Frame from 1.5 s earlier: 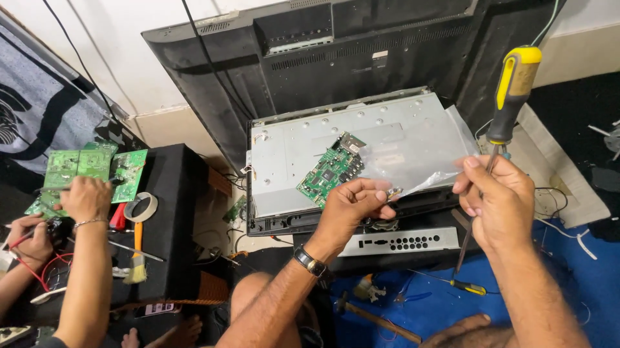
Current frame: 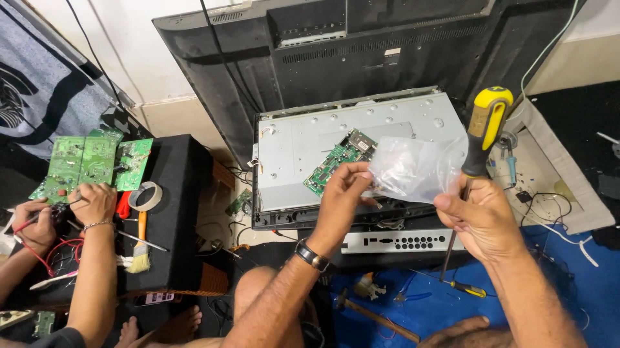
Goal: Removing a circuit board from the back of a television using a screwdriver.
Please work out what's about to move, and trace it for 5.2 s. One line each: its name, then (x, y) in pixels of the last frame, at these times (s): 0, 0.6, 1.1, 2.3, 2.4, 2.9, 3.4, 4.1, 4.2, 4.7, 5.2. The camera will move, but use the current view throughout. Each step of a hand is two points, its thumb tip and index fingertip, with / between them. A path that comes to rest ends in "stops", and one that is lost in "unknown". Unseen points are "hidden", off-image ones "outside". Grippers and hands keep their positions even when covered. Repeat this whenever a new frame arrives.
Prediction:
large yellow and black screwdriver: (475, 166) (433, 183) (454, 168) (468, 168) (465, 167) (467, 168) (465, 167) (473, 163) stops
clear plastic zip bag: (417, 169) (415, 185) (373, 174) (404, 168) (404, 168) (403, 169) (405, 171) (414, 173) (416, 174) (418, 174) (415, 178)
bunch of small screws: hidden hidden hidden (439, 179) (437, 180) (444, 185) hidden hidden hidden (380, 212) (383, 215)
left hand: (367, 176)/(371, 168) (406, 193)/(404, 198) (361, 183)/(369, 168) (363, 178)/(371, 168) (362, 179)/(371, 167) (364, 184)/(374, 171) (365, 183)/(379, 177) (377, 189)/(396, 185) (379, 190)/(398, 187) (379, 191)/(402, 191) (391, 202)/(406, 197)
right hand: (440, 203)/(450, 195) (402, 217)/(421, 216) (439, 174)/(429, 182) (454, 185)/(450, 167) (453, 185)/(451, 171) (454, 183)/(453, 173) (449, 184)/(453, 173) (456, 179)/(460, 169) (459, 178)/(462, 169) stops

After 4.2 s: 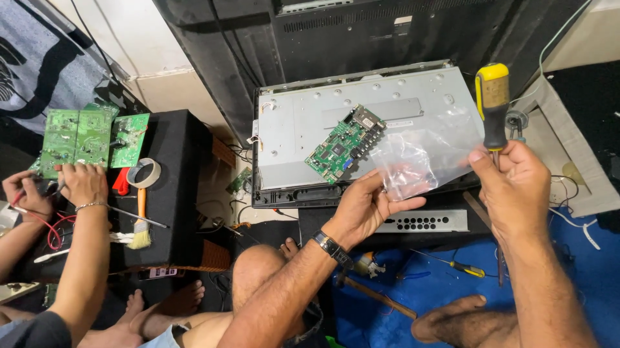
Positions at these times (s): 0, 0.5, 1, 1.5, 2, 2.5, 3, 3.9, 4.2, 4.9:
large yellow and black screwdriver: (495, 140) (492, 139) (492, 138) (497, 137) (490, 139) (504, 135) (513, 145) (515, 143) (510, 143) (497, 146)
bunch of small screws: hidden (386, 194) (390, 197) (393, 200) (396, 203) hidden hidden hidden hidden hidden
left hand: (386, 170)/(407, 167) (387, 171)/(412, 171) (399, 183)/(416, 177) (409, 200)/(425, 196) (404, 187)/(417, 184) (407, 193)/(422, 192) (399, 190)/(414, 189) stops
right hand: (476, 158)/(480, 148) (478, 153)/(480, 149) (474, 153)/(480, 146) (479, 152)/(484, 146) (472, 154)/(477, 144) (489, 147)/(485, 142) (487, 150)/(489, 145) (488, 147)/(492, 150) (486, 150)/(487, 149) (476, 156)/(476, 154)

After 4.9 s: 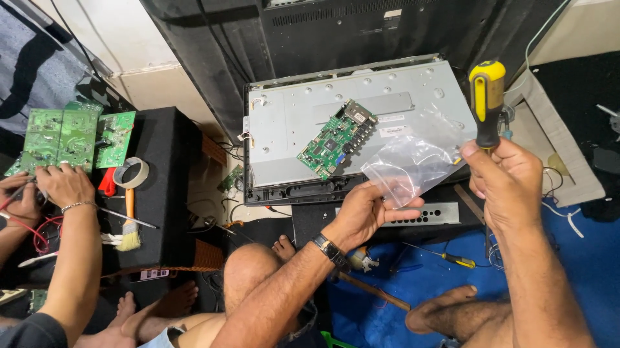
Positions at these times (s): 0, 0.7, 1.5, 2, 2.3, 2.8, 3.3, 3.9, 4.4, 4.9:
large yellow and black screwdriver: (488, 139) (487, 141) (497, 142) (490, 144) (492, 144) (483, 151) (490, 144) (494, 143) (500, 141) (507, 135)
clear plastic zip bag: (415, 158) (417, 159) (421, 163) (419, 160) (421, 160) (418, 164) (423, 160) (427, 160) (430, 158) (441, 145)
left hand: (389, 185)/(405, 183) (391, 185)/(407, 183) (394, 186)/(411, 183) (394, 186)/(409, 187) (397, 186)/(413, 190) (400, 191)/(414, 190) (398, 193)/(415, 191) (391, 191)/(407, 192) (387, 189)/(402, 189) (376, 178)/(407, 178)
right hand: (468, 150)/(468, 148) (464, 151)/(465, 148) (468, 148)/(474, 147) (462, 151)/(465, 146) (463, 149)/(465, 145) (457, 153)/(460, 148) (465, 147)/(469, 144) (469, 146)/(472, 142) (475, 143)/(476, 144) (487, 133)/(484, 136)

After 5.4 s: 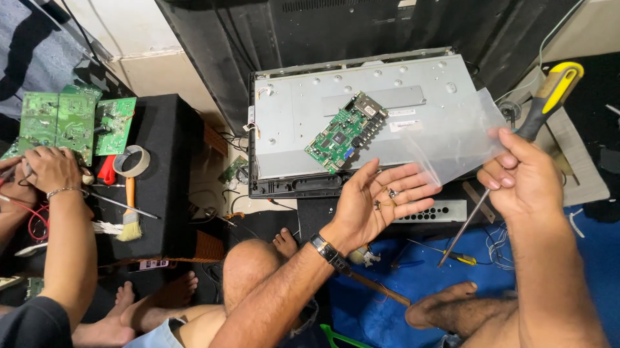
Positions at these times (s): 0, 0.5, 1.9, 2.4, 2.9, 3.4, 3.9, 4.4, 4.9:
large yellow and black screwdriver: (527, 131) (527, 132) (528, 136) (509, 137) (508, 137) (511, 137) (508, 139) (440, 180) (469, 163)
clear plastic zip bag: (457, 138) (458, 138) (459, 142) (441, 155) (442, 154) (440, 157) (430, 163) (416, 178) (425, 177)
left hand: (376, 160)/(421, 168) (380, 163)/(417, 160) (365, 153)/(416, 163) (389, 173)/(423, 171) (396, 183)/(421, 175) (401, 186)/(416, 179) (398, 184)/(406, 186) (403, 187)/(409, 188) (404, 188)/(412, 192)
right hand: (508, 129)/(499, 132) (512, 131)/(501, 133) (512, 135)/(501, 138) (490, 136)/(480, 138) (490, 136)/(483, 143) (490, 135)/(486, 144) (478, 144)/(486, 135) (410, 194)/(425, 177) (442, 169)/(444, 172)

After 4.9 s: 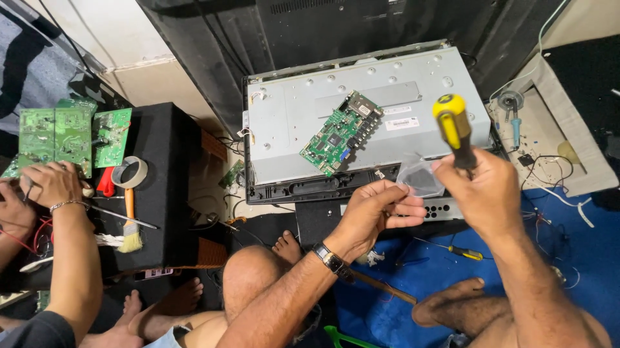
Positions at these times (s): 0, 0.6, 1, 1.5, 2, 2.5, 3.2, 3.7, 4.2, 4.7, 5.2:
large yellow and black screwdriver: (466, 160) (431, 176) (434, 176) (423, 184) (418, 184) (403, 203) (398, 196) (445, 165) (417, 183) (396, 197) (385, 204)
clear plastic zip bag: (422, 176) (430, 168) (434, 163) (448, 158) (447, 147) (440, 148) (441, 149) (432, 147) (438, 148) stops
left hand: (401, 188)/(409, 192) (386, 174)/(408, 179) (378, 172)/(401, 173) (368, 168)/(396, 172) (346, 155)/(396, 169) (342, 155)/(402, 157) (340, 158)/(400, 159) (344, 157)/(403, 163) (342, 159)/(402, 163) (342, 154)/(401, 164) (342, 161)/(396, 157)
right hand: (439, 167)/(441, 171) (426, 176)/(432, 184) (427, 171)/(432, 185) (415, 182)/(420, 193) (402, 186)/(408, 187) (393, 206)/(393, 191) (383, 201)/(385, 192) (424, 178)/(415, 170) (399, 192)/(395, 189) (379, 206)/(377, 206) (372, 214)/(374, 206)

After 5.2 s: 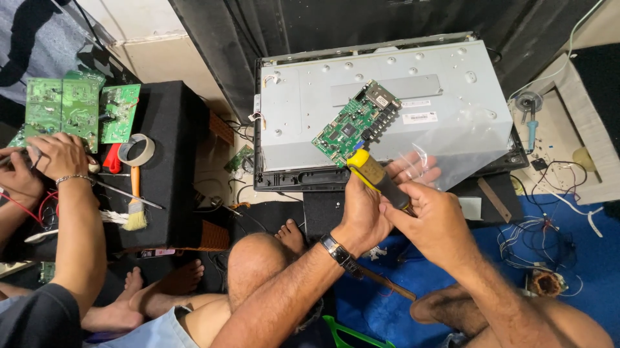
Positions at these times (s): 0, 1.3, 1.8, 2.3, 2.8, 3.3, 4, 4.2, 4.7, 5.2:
large yellow and black screwdriver: (400, 200) (399, 203) (406, 188) (453, 169) (441, 184) (435, 187) (433, 191) (433, 191) (429, 192) (427, 194)
clear plastic zip bag: (461, 147) (461, 145) (458, 141) (442, 146) (456, 152) (420, 176) (417, 182) stops
bunch of small screws: hidden hidden (382, 193) (389, 192) (393, 197) (392, 203) (398, 202) (392, 203) stops
left hand: (358, 153)/(415, 152) (351, 148)/(414, 152) (349, 150)/(402, 156) (343, 146)/(408, 147) (351, 152)/(412, 158) (363, 150)/(406, 170) (372, 156)/(411, 177) (371, 160)/(409, 178) (376, 158)/(411, 178) (376, 156)/(403, 181)
right hand: (386, 210)/(388, 202) (387, 210)/(390, 201) (388, 196)/(397, 199) (437, 177)/(426, 174) (407, 182)/(426, 181) (415, 191)/(424, 197) (415, 198)/(419, 201) (414, 200)/(418, 202) (412, 199)/(416, 203) (409, 200)/(415, 205)

